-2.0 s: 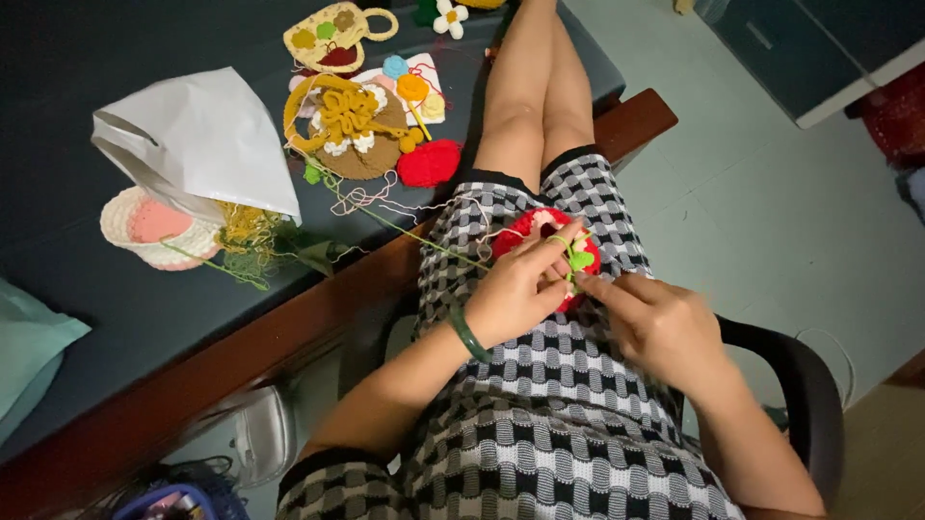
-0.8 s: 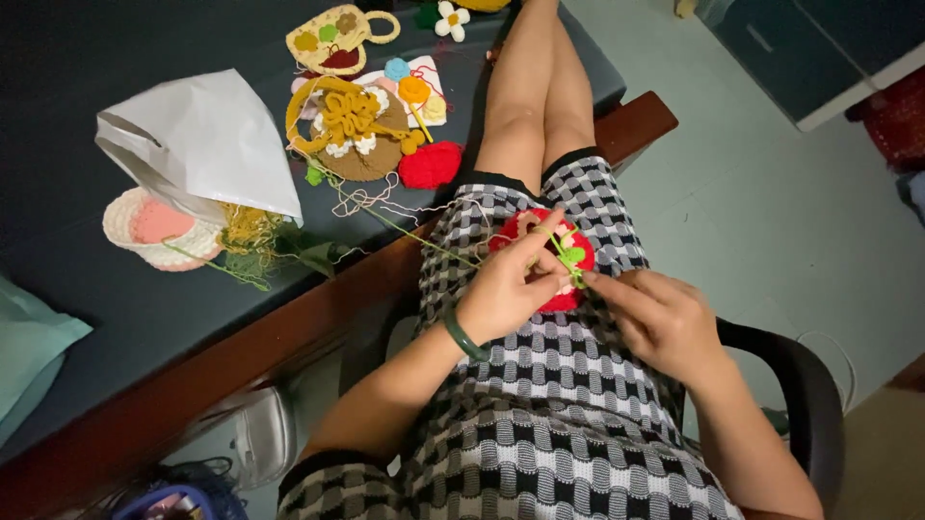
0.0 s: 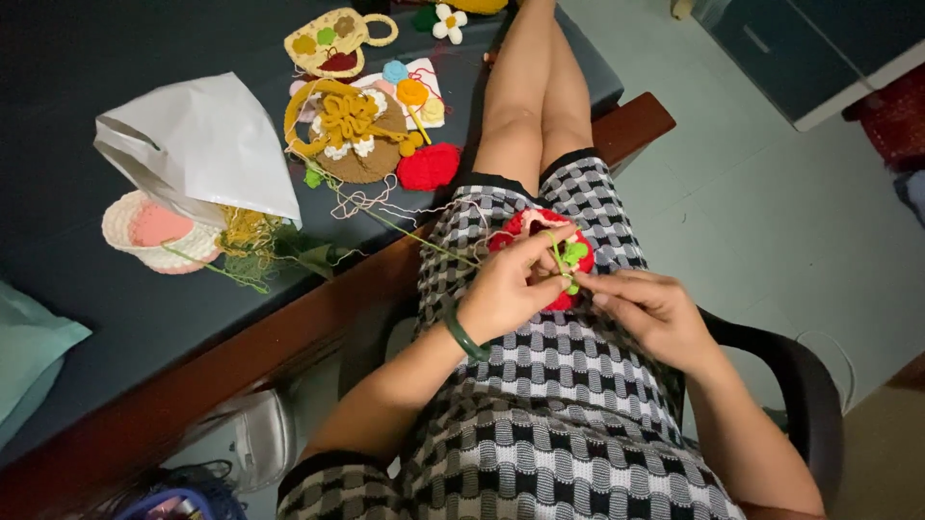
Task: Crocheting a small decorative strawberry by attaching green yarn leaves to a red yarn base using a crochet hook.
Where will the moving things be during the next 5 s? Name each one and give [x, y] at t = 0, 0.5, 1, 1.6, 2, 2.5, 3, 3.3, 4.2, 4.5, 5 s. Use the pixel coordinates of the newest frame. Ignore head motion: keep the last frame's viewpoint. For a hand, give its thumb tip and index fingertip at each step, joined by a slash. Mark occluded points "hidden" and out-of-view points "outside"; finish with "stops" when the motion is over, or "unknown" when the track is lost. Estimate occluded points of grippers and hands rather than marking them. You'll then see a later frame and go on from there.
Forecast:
left hand: [563, 285]/[569, 227] [562, 284]/[582, 246] [560, 284]/[566, 221] [551, 285]/[563, 224] [560, 291]/[575, 228] [563, 277]/[593, 236] [555, 286]/[561, 222] [554, 291]/[566, 232] [542, 293]/[552, 298] [546, 287]/[542, 295] [565, 297]/[579, 283]
right hand: [599, 299]/[580, 283] [590, 288]/[574, 272] [584, 288]/[584, 269] [605, 290]/[595, 290] [603, 294]/[576, 269] [600, 291]/[585, 274] [587, 291]/[586, 281] [604, 294]/[593, 294] [607, 307]/[602, 306] [601, 306]/[596, 307] [600, 305]/[576, 282]

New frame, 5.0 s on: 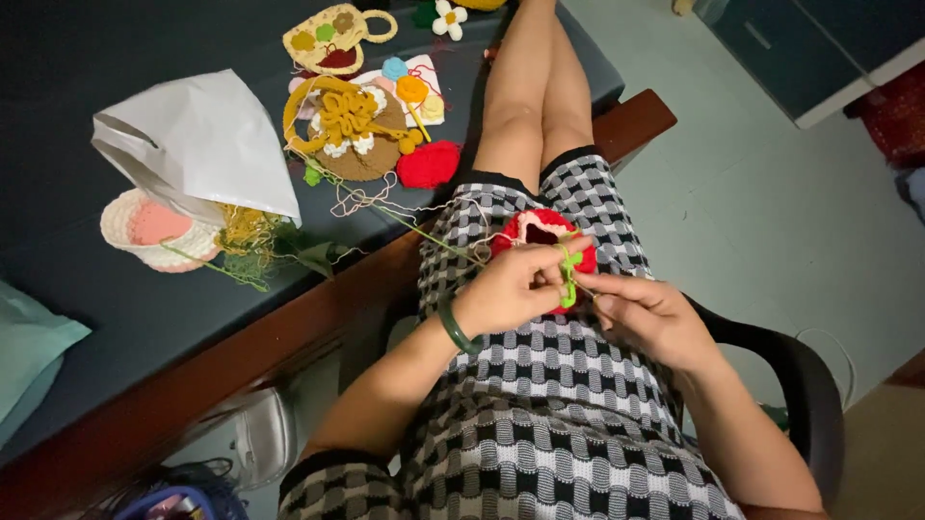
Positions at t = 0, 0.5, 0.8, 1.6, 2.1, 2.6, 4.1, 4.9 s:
thin crochet hook: [590, 293] [589, 274] [594, 266] hidden hidden [585, 280] [606, 288] [587, 273]
left hand: [567, 296]/[581, 283] [566, 273]/[576, 223] [563, 263]/[583, 209] [564, 275]/[577, 263] [562, 285]/[578, 230] [578, 279]/[575, 233] [564, 293]/[592, 250] [567, 280]/[573, 244]
right hand: [602, 304]/[578, 281] [595, 280]/[585, 247] [595, 277]/[582, 260] [622, 295]/[589, 279] [618, 297]/[588, 285] [598, 288]/[587, 283] [612, 295]/[590, 275] [598, 283]/[577, 258]

